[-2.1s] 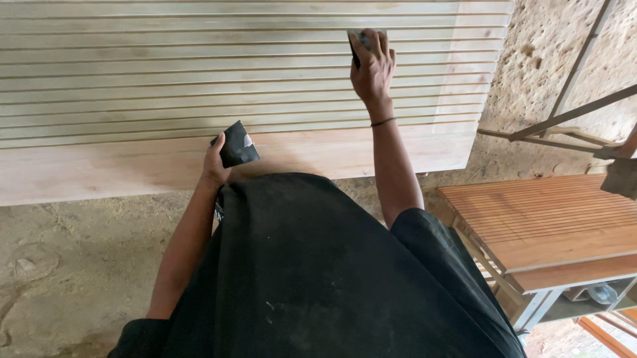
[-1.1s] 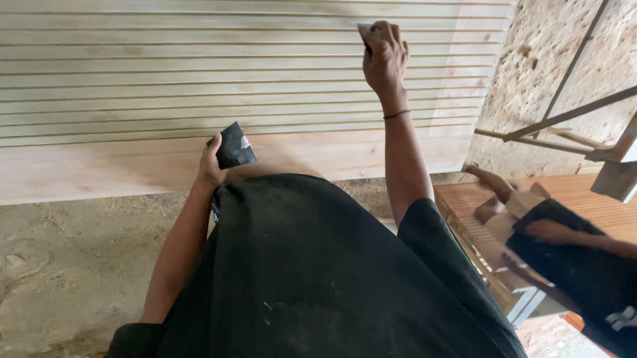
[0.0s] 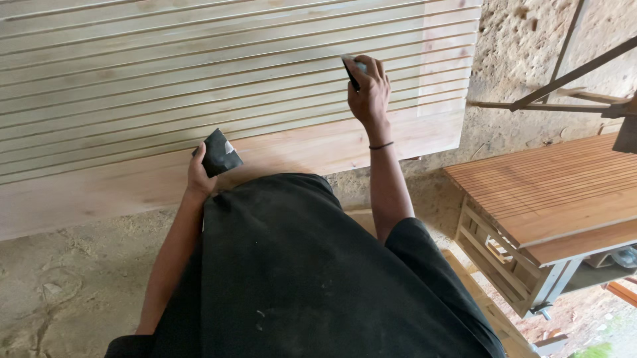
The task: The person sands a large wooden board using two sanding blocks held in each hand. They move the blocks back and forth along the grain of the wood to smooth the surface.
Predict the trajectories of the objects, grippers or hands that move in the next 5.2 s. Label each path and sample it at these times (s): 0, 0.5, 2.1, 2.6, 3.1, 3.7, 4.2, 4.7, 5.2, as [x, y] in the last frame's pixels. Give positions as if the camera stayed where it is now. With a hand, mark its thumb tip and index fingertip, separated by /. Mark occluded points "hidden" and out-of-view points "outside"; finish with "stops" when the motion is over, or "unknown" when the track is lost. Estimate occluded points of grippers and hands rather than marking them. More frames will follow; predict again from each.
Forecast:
black scraper blade with putty smear: [219, 154] [223, 155] [223, 153] [221, 159] [224, 158] [228, 161] [227, 158] [229, 154] [232, 164]
smaller dark scraper blade: [355, 71] [361, 59] outside outside outside outside outside outside [317, 87]
left hand: [214, 150]/[225, 147] [205, 144]/[217, 141] [222, 151]/[228, 149] [205, 147]/[222, 149] [206, 148]/[226, 150] [211, 152]/[226, 153] [209, 150]/[223, 150] [231, 162]/[225, 150] [237, 165]/[239, 150]
right hand: [353, 80]/[345, 57] [360, 67]/[349, 45] outside outside outside outside [404, 0]/outside outside [317, 85]/[313, 75]

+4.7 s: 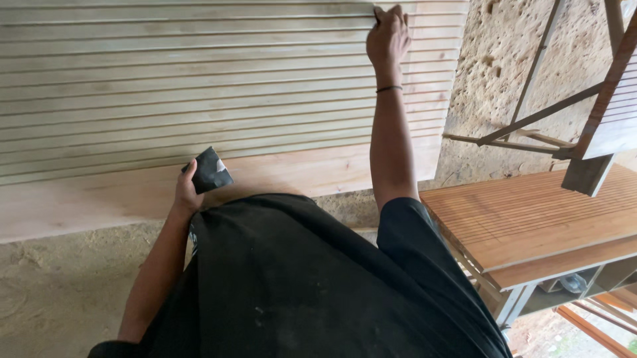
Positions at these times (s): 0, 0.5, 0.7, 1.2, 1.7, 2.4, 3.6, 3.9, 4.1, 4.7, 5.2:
black scraper blade with putty smear: [210, 171] [213, 181] [230, 168] [116, 249] outside outside [196, 134] [200, 144] stops
smaller dark scraper blade: [380, 15] [303, 113] [271, 163] [82, 313] [2, 310] outside [317, 45] [311, 24] [312, 24] [309, 34] [311, 24]
left hand: [213, 180]/[206, 166] [218, 183]/[220, 167] [209, 161]/[229, 150] [79, 256]/[108, 231] outside outside [184, 119]/[212, 113] [188, 124]/[219, 121] [192, 124]/[223, 122] stops
right hand: [380, 23]/[376, 13] [303, 111]/[299, 101] [272, 165]/[264, 146] [125, 314]/[58, 328] [46, 308]/outside [30, 324]/outside [320, 55]/[307, 42] [313, 31]/[303, 19] [313, 35]/[303, 20] [310, 45]/[297, 33] [309, 31]/[305, 22]

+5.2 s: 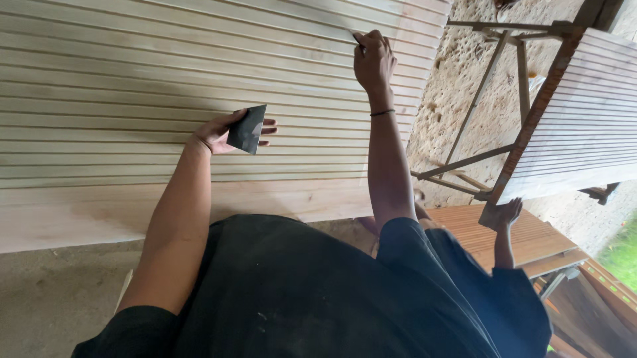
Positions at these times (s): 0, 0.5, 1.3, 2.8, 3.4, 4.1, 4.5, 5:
smaller dark scraper blade: [360, 41] [367, 29] [360, 33] [358, 18] [358, 27] [360, 11] [355, 2] [357, 14]
right hand: [357, 46]/[356, 38] [369, 37]/[362, 25] [358, 44]/[355, 27] [359, 24]/[353, 11] [360, 33]/[352, 24] [359, 17]/[353, 9] [357, 8]/outside [360, 21]/[350, 11]

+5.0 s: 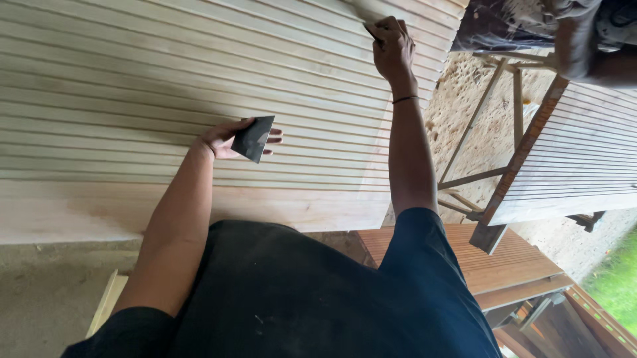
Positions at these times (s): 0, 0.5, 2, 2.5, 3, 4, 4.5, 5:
black scraper blade with putty smear: [253, 138] [253, 140] [250, 140] [250, 143] [248, 144] [270, 150] stops
smaller dark scraper blade: [373, 32] [365, 23] [377, 9] [367, 9] outside [400, 3] outside outside
left hand: [250, 116]/[275, 123] [251, 118]/[275, 125] [248, 120]/[273, 125] [247, 120]/[272, 127] [247, 123]/[271, 130] [270, 130]/[293, 136] stops
right hand: [376, 38]/[367, 28] [364, 26]/[363, 22] [378, 16]/[373, 8] [369, 13]/[364, 4] [372, 10]/outside [400, 10]/[396, 2] [396, 3]/outside outside

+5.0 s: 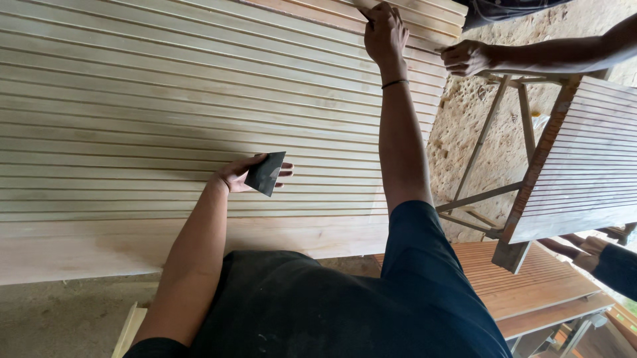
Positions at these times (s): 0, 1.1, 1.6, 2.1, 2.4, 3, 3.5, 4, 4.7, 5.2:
black scraper blade with putty smear: [265, 173] [259, 173] [255, 156] [270, 160] [258, 182] [245, 199] [302, 246] [343, 232] [338, 211] [325, 191]
smaller dark scraper blade: [366, 13] [362, 15] [351, 143] [319, 196] [295, 220] [287, 250] [373, 280] [390, 277] [345, 236] [339, 227]
left hand: [264, 152]/[286, 157] [258, 152]/[281, 156] [254, 139]/[274, 140] [259, 143]/[273, 146] [248, 168]/[258, 165] [229, 181]/[250, 182] [313, 235]/[314, 236] [356, 224]/[357, 227] [344, 195]/[351, 198] [329, 174]/[338, 183]
right hand: [369, 22]/[366, 14] [362, 19]/[363, 12] [358, 148]/[351, 136] [319, 203]/[322, 188] [299, 234]/[300, 217] [285, 260]/[281, 245] [373, 271]/[382, 258] [391, 269]/[398, 264] [345, 240]/[347, 230] [342, 227]/[342, 215]

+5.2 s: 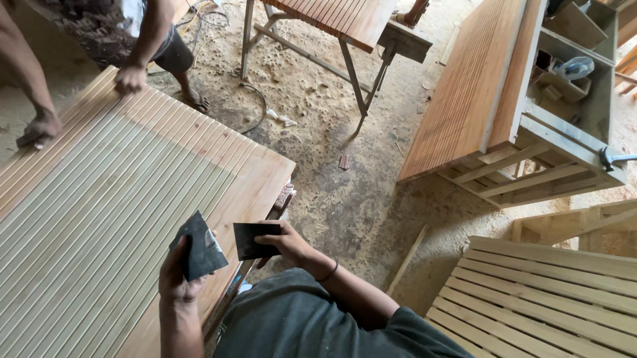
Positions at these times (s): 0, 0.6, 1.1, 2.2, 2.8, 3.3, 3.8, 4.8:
black scraper blade with putty smear: [199, 248] [211, 242] [248, 209] [251, 220] [255, 212] [251, 213] [249, 199] [240, 224]
smaller dark scraper blade: [257, 241] [263, 237] [301, 184] [287, 214] [286, 227] [282, 235] [273, 240] [314, 235]
left hand: [178, 240]/[200, 228] [196, 233]/[205, 218] [246, 203]/[256, 187] [253, 205]/[268, 193] [262, 197]/[269, 209] [256, 195]/[267, 196] [240, 185]/[252, 176] [220, 214]/[234, 209]
right hand: [258, 239]/[247, 231] [265, 237]/[251, 226] [299, 202]/[283, 192] [290, 238]/[267, 218] [289, 247]/[267, 233] [288, 256]/[265, 241] [279, 249]/[261, 242] [315, 244]/[307, 231]

